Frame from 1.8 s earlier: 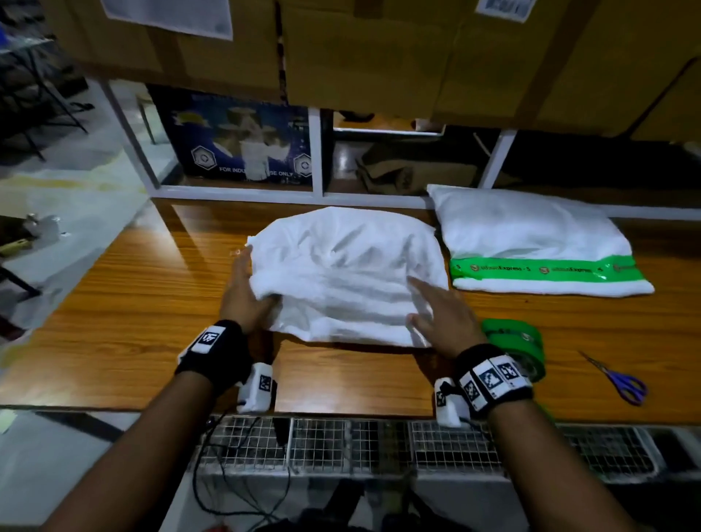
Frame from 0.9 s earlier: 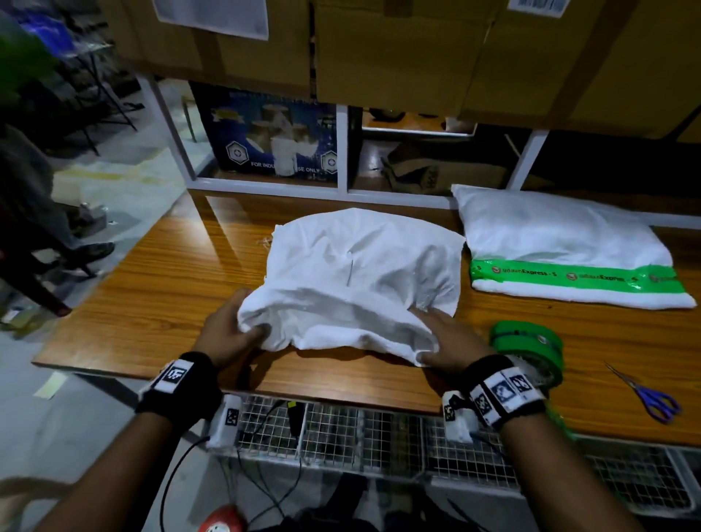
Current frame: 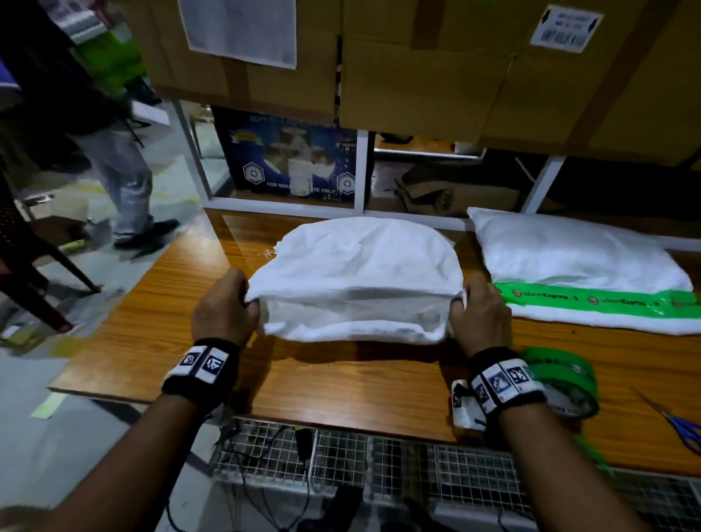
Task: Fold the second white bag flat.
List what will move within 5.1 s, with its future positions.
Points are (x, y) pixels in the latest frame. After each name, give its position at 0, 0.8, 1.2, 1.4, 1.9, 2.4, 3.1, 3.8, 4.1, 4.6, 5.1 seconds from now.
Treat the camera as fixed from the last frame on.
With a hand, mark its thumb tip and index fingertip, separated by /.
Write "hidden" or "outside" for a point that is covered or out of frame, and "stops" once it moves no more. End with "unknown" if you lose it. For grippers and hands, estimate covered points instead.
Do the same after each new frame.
white woven bag: (359, 280) (357, 295) (363, 295) (367, 326) (362, 310) (367, 278) (370, 276) (372, 278) (373, 294) (369, 298) (369, 304)
left hand: (256, 302)/(245, 293) (245, 302)/(231, 302) (220, 334)/(206, 325) (262, 358)/(256, 360) (315, 363)/(318, 313) (328, 318)/(314, 282) (261, 296)/(257, 300) (254, 308)/(244, 310) (244, 341)/(252, 329) (238, 344)/(238, 337) (221, 358)/(226, 342)
right hand: (459, 301)/(465, 299) (463, 309)/(468, 300) (492, 323)/(507, 320) (469, 379)/(480, 366) (397, 368)/(384, 313) (396, 328)/(387, 280) (473, 319)/(480, 315) (478, 323)/(483, 309) (488, 345)/(485, 327) (509, 360)/(516, 356) (518, 396)/(525, 380)

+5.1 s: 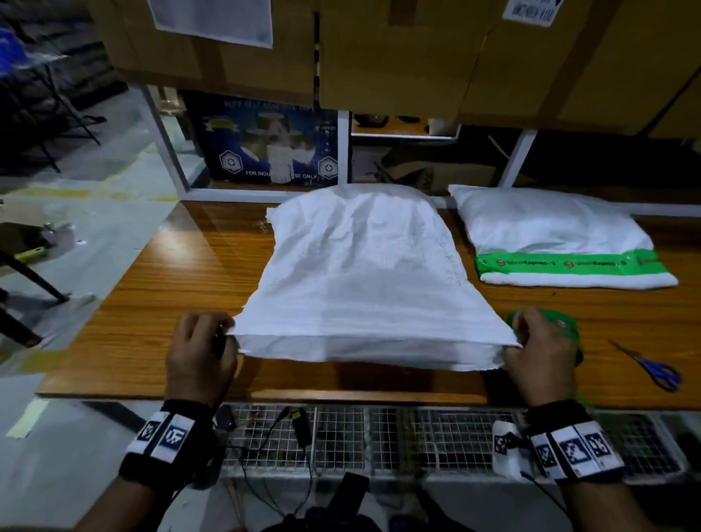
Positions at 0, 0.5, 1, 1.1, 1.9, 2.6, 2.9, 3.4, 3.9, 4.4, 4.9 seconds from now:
white woven bag: (367, 279) (365, 291) (370, 296) (371, 295) (360, 271) (353, 258) (365, 257) (361, 261) (358, 265) (365, 265) (372, 273)
left hand: (222, 344)/(227, 327) (235, 377)/(240, 367) (250, 419)/(250, 425) (254, 420)/(241, 441) (317, 303)/(313, 250) (301, 265)/(301, 248) (263, 351)/(264, 331) (247, 361)/(243, 358) (225, 355)/(234, 351) (262, 338)/(272, 333) (308, 374)/(303, 331)
right hand: (512, 354)/(518, 337) (512, 362)/(488, 352) (499, 398)/(490, 385) (505, 394)/(493, 388) (403, 311)/(379, 251) (392, 290)/(375, 237) (305, 320)/(296, 281) (299, 329)/(295, 283) (300, 323)/(296, 285) (324, 344)/(323, 345) (439, 381)/(437, 343)

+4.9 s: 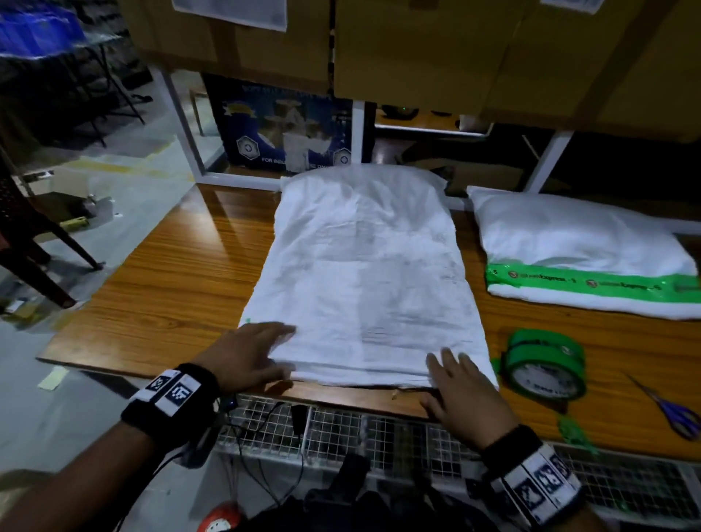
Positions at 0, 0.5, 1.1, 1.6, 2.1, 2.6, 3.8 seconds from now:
white woven bag: (367, 274) (366, 289) (356, 287) (356, 290) (355, 296) (357, 296) (359, 309)
left hand: (288, 371)/(292, 326) (216, 400)/(241, 371) (204, 371)/(214, 369) (224, 364)/(208, 371) (208, 396)/(221, 379) (201, 366)/(214, 358) (210, 387)/(229, 366)
right hand: (424, 395)/(429, 355) (499, 444)/(473, 394) (498, 403)/(492, 396) (488, 401)/(493, 407) (479, 439)/(476, 408) (493, 406)/(483, 396) (481, 453)/(479, 409)

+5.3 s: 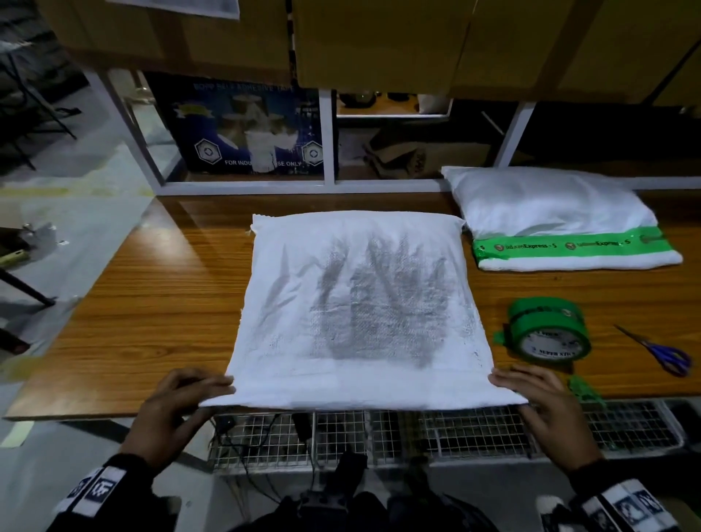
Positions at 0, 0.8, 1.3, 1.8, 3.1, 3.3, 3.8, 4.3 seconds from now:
left hand: (217, 406)/(231, 385) (234, 368)/(221, 358) (226, 388)/(237, 376) (335, 381)/(344, 349) (363, 405)/(359, 361) (336, 398)/(326, 344) (237, 414)/(252, 383) (242, 344)/(249, 340)
right hand: (518, 404)/(493, 377) (498, 373)/(500, 360) (509, 398)/(487, 371) (507, 394)/(479, 352) (396, 381)/(402, 337) (428, 396)/(442, 346) (511, 392)/(491, 373) (495, 352)/(494, 353)

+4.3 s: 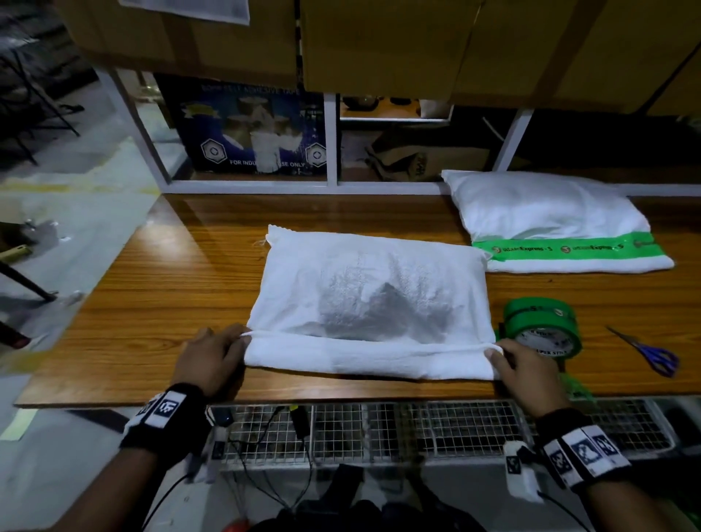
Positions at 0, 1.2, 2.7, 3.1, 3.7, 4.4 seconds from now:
white woven bag: (372, 305) (371, 302) (356, 295) (354, 292) (357, 290) (368, 295)
left hand: (246, 337)/(252, 334) (358, 404)/(348, 355) (330, 386)/(316, 340) (322, 374)/(296, 334) (438, 386)/(421, 335) (281, 349)/(243, 327)
right hand: (490, 350)/(489, 351) (366, 383)/(373, 348) (344, 381)/(350, 346) (443, 355)/(454, 323) stops

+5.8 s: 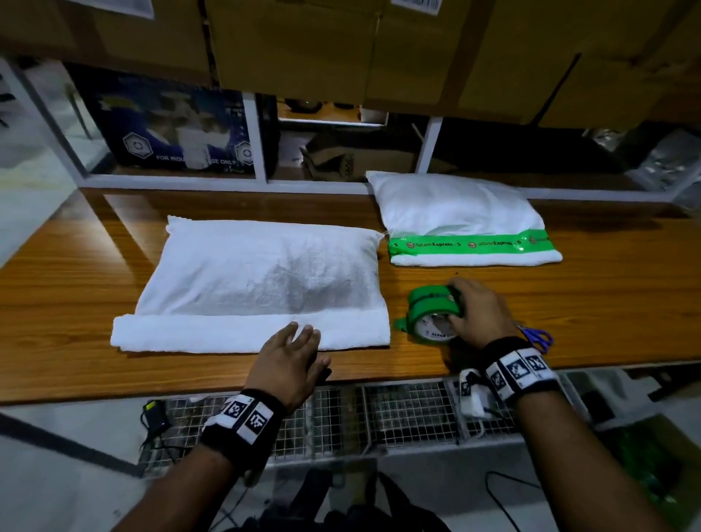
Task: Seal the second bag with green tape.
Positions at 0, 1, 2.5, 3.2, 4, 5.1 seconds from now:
green tape roll: (435, 314) (335, 267) (182, 311) (178, 316) (198, 315) (165, 316)
left hand: (329, 356)/(316, 339) (301, 361)/(310, 329) (139, 304)/(138, 318) (130, 320)/(128, 329) (117, 316)/(108, 319) (80, 294)/(69, 300)
right hand: (448, 325)/(449, 288) (335, 287)/(344, 251) (184, 285)/(180, 294) (174, 334)/(186, 305) (213, 336)/(198, 285) (179, 331)/(181, 295)

